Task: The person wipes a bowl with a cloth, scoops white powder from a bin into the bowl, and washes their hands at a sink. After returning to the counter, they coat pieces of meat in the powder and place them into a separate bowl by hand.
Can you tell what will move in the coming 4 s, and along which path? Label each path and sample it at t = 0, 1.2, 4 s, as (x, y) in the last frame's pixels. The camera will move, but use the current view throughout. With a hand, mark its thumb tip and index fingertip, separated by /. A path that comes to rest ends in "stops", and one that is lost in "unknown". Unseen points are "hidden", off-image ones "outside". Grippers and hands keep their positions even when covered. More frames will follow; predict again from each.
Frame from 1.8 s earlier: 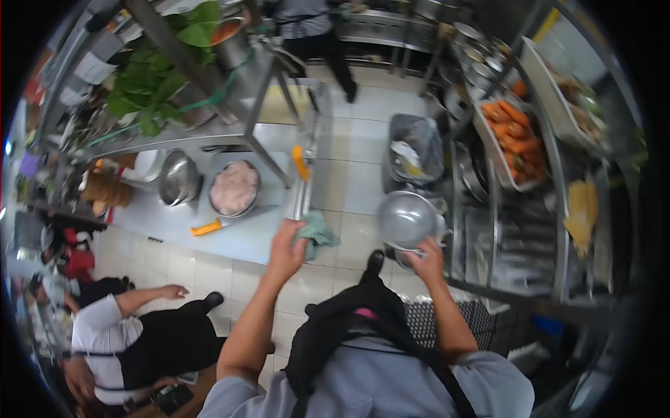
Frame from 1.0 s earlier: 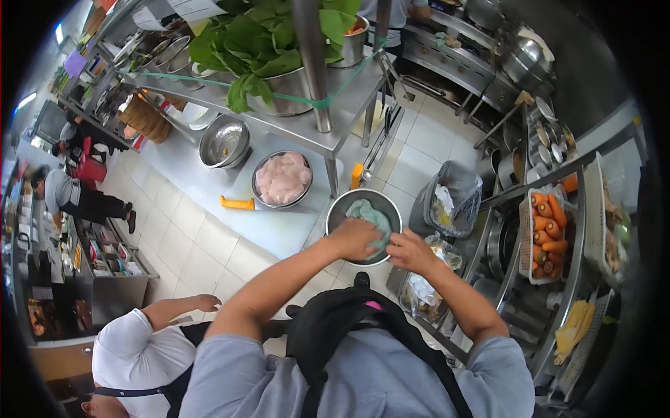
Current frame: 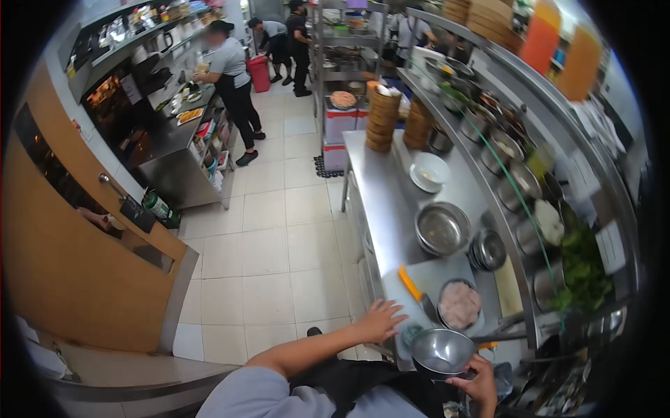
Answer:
steel bowl: (443, 352) (252, 123) (281, 56)
left hand: (394, 332)/(406, 317) (245, 132)/(245, 134) (245, 65)/(250, 67)
right hand: (447, 380)/(461, 369) (264, 107)/(265, 108) (282, 53)/(282, 56)

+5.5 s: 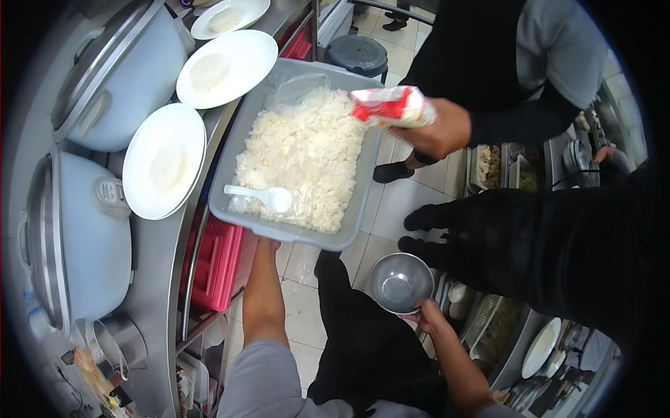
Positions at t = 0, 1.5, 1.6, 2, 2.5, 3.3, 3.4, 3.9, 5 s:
steel bowl: (402, 283) (448, 328) (444, 359) (385, 413) outside outside outside hidden (483, 74)
gray tub of rice: (300, 154) (240, 307) (240, 307) (240, 307) (240, 307) (252, 285) (255, 277) (249, 240) (249, 240)
left hand: (260, 213)/(270, 208) (188, 364)/(236, 283) unknown
right hand: (415, 300)/(409, 293) (448, 345)/(443, 332) (442, 371)/(438, 360) outside/(380, 413) outside outside outside outside (519, 125)/(502, 105)

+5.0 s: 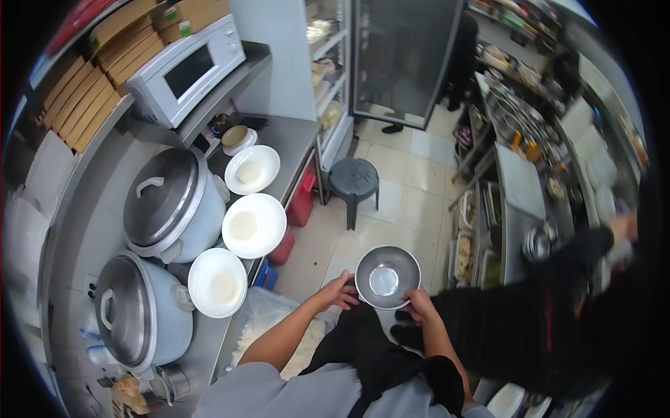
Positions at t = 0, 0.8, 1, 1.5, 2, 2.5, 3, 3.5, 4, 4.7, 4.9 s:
steel bowl: (387, 277) (295, 137) stops
red plastic bin: (282, 247) (284, 245) (284, 244) (285, 243) (322, 240) (326, 233) (305, 220) (305, 220) (315, 242) (343, 261) (343, 261)
red bin lid: hidden hidden hidden (269, 233) (314, 243) (321, 238) (341, 276) (301, 346) (342, 356) stops
metal scoop: hidden hidden hidden hidden hidden hidden hidden (309, 251) (309, 251) (321, 262) (327, 264)
left hand: (348, 268)/(359, 276) (306, 248)/(310, 248) (293, 244)/(295, 242) (281, 251)/(276, 241) (341, 273)/(340, 279) (343, 273)/(350, 266) (398, 287)/(388, 286) (350, 351)/(337, 348) (333, 247)/(331, 246) (315, 248)/(317, 256) (324, 253)/(327, 260)
right hand: (404, 294)/(401, 284) (309, 140)/(309, 146) (322, 144)/(323, 157) (315, 200)/(315, 203) (338, 216)/(339, 218) (341, 202)/(340, 211) (342, 219)/(345, 228) (335, 213)/(335, 213) (292, 219)/(284, 217) (332, 223)/(332, 218) (339, 223)/(338, 218)

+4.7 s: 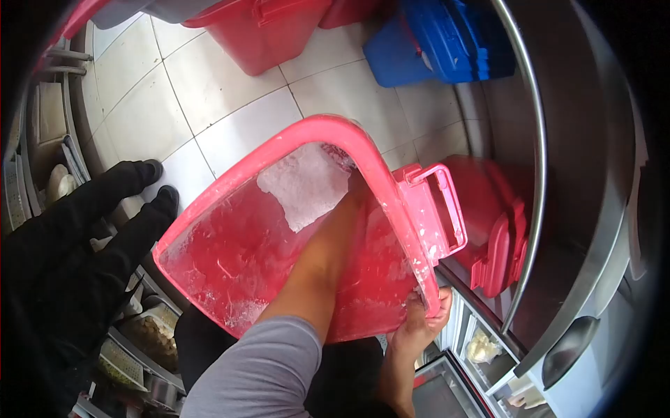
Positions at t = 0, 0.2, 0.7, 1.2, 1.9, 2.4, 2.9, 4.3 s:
steel bowl: (571, 351) (571, 351) (571, 351) (571, 351) (571, 351) (571, 351) (571, 351) (311, 253)
red plastic bin: (304, 230) (305, 279) (278, 322) (279, 345) (274, 239) (312, 237) (362, 223) (321, 213)
metal scoop: (338, 157) (328, 161) (299, 174) (267, 189) (312, 195) (357, 183) (374, 196) (321, 295)
left hand: (368, 169)/(353, 158) (349, 175)/(333, 167) (332, 179)/(316, 172) (262, 187)/(257, 184) (305, 181)/(298, 187) (328, 175)/(319, 180) (325, 192)/(323, 205) (260, 290)/(256, 305)
right hand: (417, 286)/(427, 297) (400, 301)/(411, 312) (384, 318)/(394, 326) (386, 312)/(394, 320) (393, 302)/(408, 309) (424, 274)/(437, 274) (463, 257)/(464, 246) (342, 283)/(351, 290)

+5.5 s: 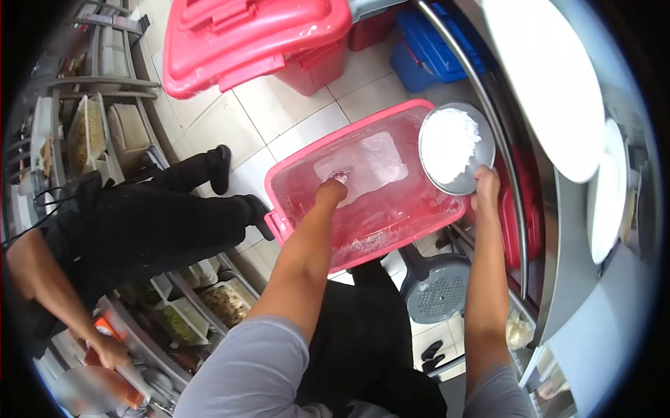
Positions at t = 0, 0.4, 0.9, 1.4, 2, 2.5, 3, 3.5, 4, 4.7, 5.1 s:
steel bowl: (456, 148) (470, 150) (477, 157) (480, 159) (466, 153) (451, 161) (205, 195) (36, 201) (22, 151) (71, 78) (63, 80)
metal scoop: (339, 179) (341, 170) hidden hidden (398, 180) (363, 222) (152, 283) (18, 243) hidden (19, 157) (19, 148)
left hand: (337, 186)/(331, 184) (338, 174)/(336, 180) (353, 149)/(351, 143) (362, 164)/(361, 159) (363, 182)/(367, 178) (320, 244)/(325, 229) (170, 342)/(165, 313) (28, 278)/(29, 270) unknown
right hand: (476, 168)/(475, 155) (478, 171)/(477, 157) (479, 172)/(478, 157) (479, 175)/(478, 159) (477, 173)/(477, 160) (468, 190)/(469, 174) (240, 235)/(230, 207) (30, 213)/(35, 197) unknown

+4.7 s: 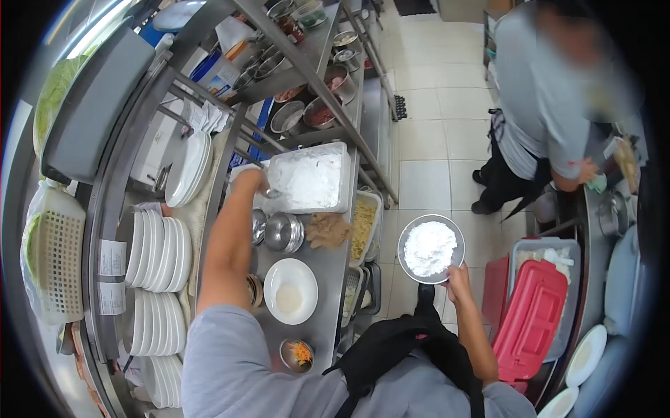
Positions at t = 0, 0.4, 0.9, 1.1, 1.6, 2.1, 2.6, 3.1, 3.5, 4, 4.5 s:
steel bowl: (431, 249) (467, 318) outside outside outside outside (498, 417) outside (485, 416) (439, 372) (353, 280)
metal scoop: (274, 184) (292, 188) (497, 376) (497, 410) (471, 377) (474, 376) (487, 384) (487, 403) outside (420, 385) (318, 304)
left hand: (260, 189)/(256, 183) (277, 211)/(278, 207) (468, 381)/(474, 377) (480, 409)/(484, 404) (464, 381)/(463, 379) (467, 377)/(466, 375) (476, 384)/(475, 380) (473, 402)/(475, 396) (451, 417)/(455, 410) (393, 389)/(391, 382) (291, 319)/(288, 311)
right hand: (448, 270)/(446, 254) (471, 343)/(481, 326) outside outside outside outside outside outside outside (444, 388)/(453, 376) (368, 298)/(374, 279)

